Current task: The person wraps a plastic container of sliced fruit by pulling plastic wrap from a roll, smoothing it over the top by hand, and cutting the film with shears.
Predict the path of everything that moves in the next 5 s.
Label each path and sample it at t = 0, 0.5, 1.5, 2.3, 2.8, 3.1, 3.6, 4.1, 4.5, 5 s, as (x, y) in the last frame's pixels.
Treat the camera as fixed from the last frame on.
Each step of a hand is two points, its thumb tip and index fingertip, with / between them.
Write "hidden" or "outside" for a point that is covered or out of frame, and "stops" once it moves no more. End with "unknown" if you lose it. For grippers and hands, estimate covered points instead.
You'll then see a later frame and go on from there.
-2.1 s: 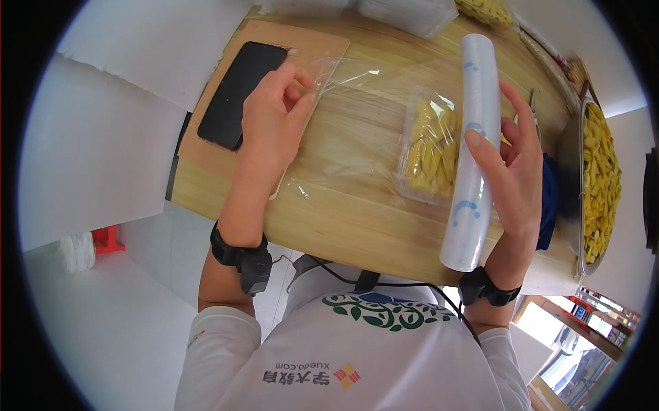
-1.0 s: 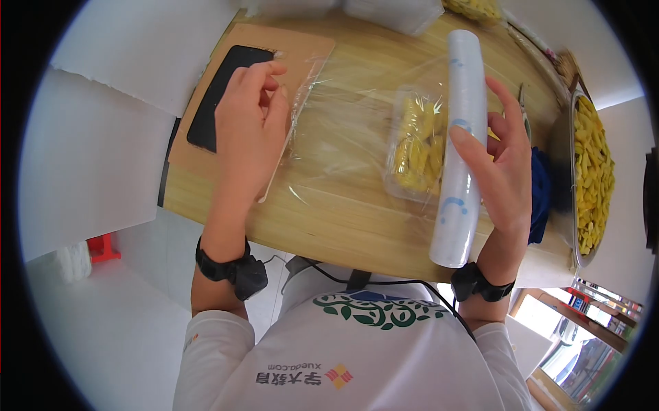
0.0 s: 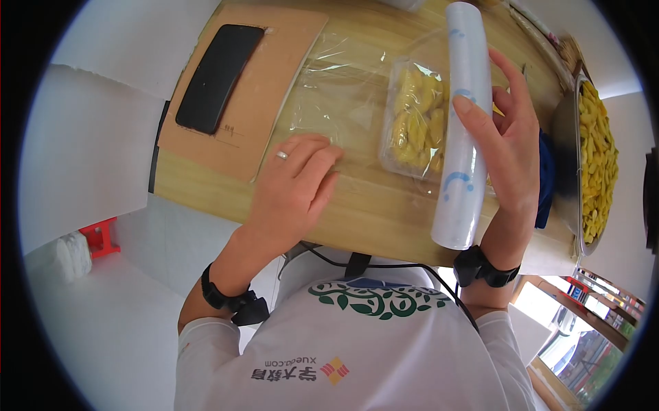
clear plastic container of sliced fruit: (442, 122) (442, 122) (448, 125) (453, 125) (450, 125) (449, 124) (456, 125) (429, 123) (444, 124) (445, 126)
left hand: (333, 175)/(343, 155) (294, 67)/(301, 27) (409, 64)/(394, 46) (412, 61)/(408, 24) (420, 75)/(412, 38) (423, 76)/(414, 39) (423, 75)/(422, 27) (440, 117)/(444, 70) (437, 118)/(444, 67) (433, 114)/(440, 64)
right hand: (459, 102)/(489, 59) (459, 103)/(490, 57) (462, 105)/(495, 59) (464, 107)/(496, 60) (470, 106)/(499, 60) (473, 108)/(502, 55) (469, 111)/(501, 51) (468, 104)/(494, 63) (486, 117)/(503, 71) (475, 128)/(505, 84)

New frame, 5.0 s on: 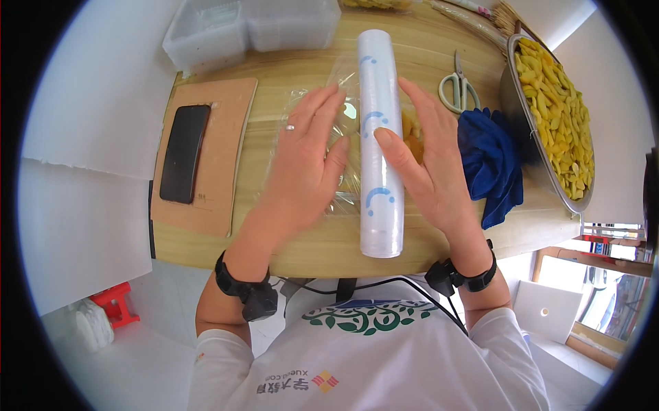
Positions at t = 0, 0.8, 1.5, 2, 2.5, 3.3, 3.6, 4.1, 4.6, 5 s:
roll of plastic wrap: (381, 143) (371, 141) (378, 142) (385, 142) (384, 144) (392, 146) (393, 145) (398, 139) (405, 139) (403, 143)
clear plastic container of sliced fruit: (367, 148) (367, 143) (362, 144) (365, 144) (364, 149) (360, 151) (358, 149) (375, 146) (382, 146) (380, 148)
left hand: (348, 143)/(342, 96) (350, 152)/(326, 92) (357, 163)/(324, 91) (359, 165)/(323, 90) (357, 165)/(323, 91) (352, 201)/(329, 91) (359, 205)/(333, 91) (357, 167)/(353, 110) stops
right hand: (380, 142)/(408, 87) (392, 127)/(369, 100) (385, 152)/(368, 131) (400, 152)/(378, 129) (386, 161)/(375, 129) (401, 164)/(381, 133) (401, 162)/(381, 131) (399, 163)/(384, 139) (410, 164)/(394, 138) (419, 163)/(393, 137)

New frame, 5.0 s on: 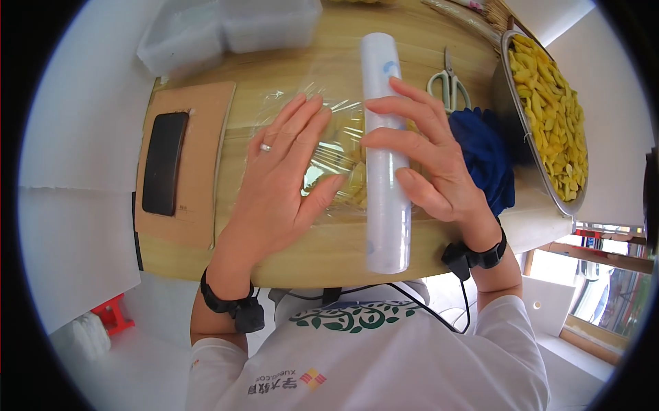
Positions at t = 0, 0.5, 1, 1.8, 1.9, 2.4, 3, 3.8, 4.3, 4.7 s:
roll of plastic wrap: (386, 152) (387, 153) (388, 150) (386, 153) (386, 154) (386, 153) (385, 152) (384, 150) (370, 151) (371, 140)
clear plastic container of sliced fruit: (361, 158) (358, 158) (343, 159) (343, 159) (343, 159) (343, 159) (343, 159) (344, 152) (354, 151) (352, 156)
left hand: (337, 176)/(329, 114) (340, 177)/(327, 112) (338, 184)/(329, 118) (345, 257)/(352, 194) (342, 263)/(352, 203) (331, 268)/(334, 223) (304, 220)/(319, 169) (307, 117)/(309, 77) (324, 132)/(306, 80) (343, 157)/(347, 119)

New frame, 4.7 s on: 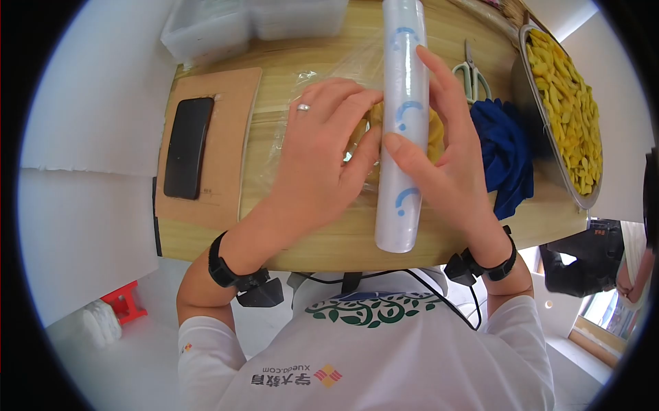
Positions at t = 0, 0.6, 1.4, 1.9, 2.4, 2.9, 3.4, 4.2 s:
roll of plastic wrap: (405, 122) (400, 123) (402, 128) (404, 128) (403, 128) (403, 130) (404, 133) (403, 138)
left hand: (375, 139)/(380, 102) (347, 137)/(334, 77) (356, 204)/(364, 144) (371, 188)/(373, 119) (363, 152)/(374, 95) (369, 147)/(361, 78) (339, 162)/(345, 90) (319, 203)/(335, 185)

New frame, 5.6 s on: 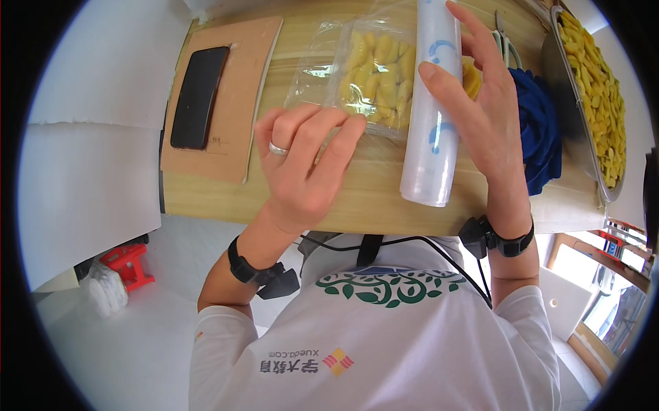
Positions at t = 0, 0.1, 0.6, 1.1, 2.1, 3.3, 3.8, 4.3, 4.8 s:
roll of plastic wrap: (437, 83) (436, 84) (436, 85) (438, 85) (442, 81) (440, 77) (447, 75) (445, 77) (414, 75)
clear plastic container of sliced fruit: (408, 83) (408, 83) (408, 83) (408, 83) (408, 83) (412, 86) (414, 85) (418, 87) (387, 86)
left hand: (343, 132)/(359, 117) (344, 131)/(358, 117) (346, 128)/(355, 117) (339, 143)/(359, 126) (308, 187)/(329, 174) (402, 89)/(391, 29) (394, 101)/(389, 18) (402, 108)/(383, 17) (378, 118)/(337, 23)
right hand: (443, 74)/(467, 21) (463, 78)/(478, 29) (435, 74)/(469, 11) (435, 75)/(458, 11) (442, 81)/(463, 14) (436, 88)/(460, 14) (448, 89)/(472, 20) (447, 87)/(475, 27) (414, 88)/(438, 16)

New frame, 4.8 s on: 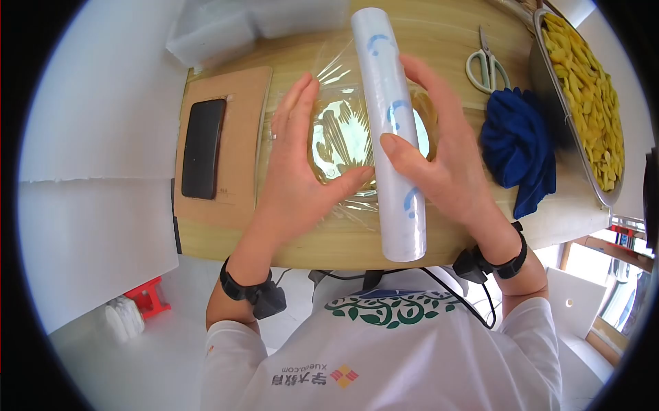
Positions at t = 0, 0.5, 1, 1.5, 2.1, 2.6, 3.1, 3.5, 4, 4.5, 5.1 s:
roll of plastic wrap: (392, 133) (396, 131) (393, 134) (394, 135) (398, 138) (397, 133) (399, 131) (405, 133) (410, 134) (414, 134) (417, 137)
left hand: (365, 171)/(318, 83) (346, 141)/(353, 115) (370, 149)/(372, 102) (379, 153)/(365, 98) (350, 157)/(361, 139) (374, 166)/(381, 124) (374, 173)/(378, 107) (375, 176)/(374, 101) (377, 181)/(372, 91) (373, 182)/(363, 86) (376, 147)/(389, 115)
right hand: (392, 146)/(413, 64) (399, 143)/(418, 68) (399, 147)/(416, 68) (399, 146)/(420, 67) (404, 144)/(422, 68) (410, 145)/(405, 75) (418, 140)/(379, 124) (429, 139)/(395, 126) unknown

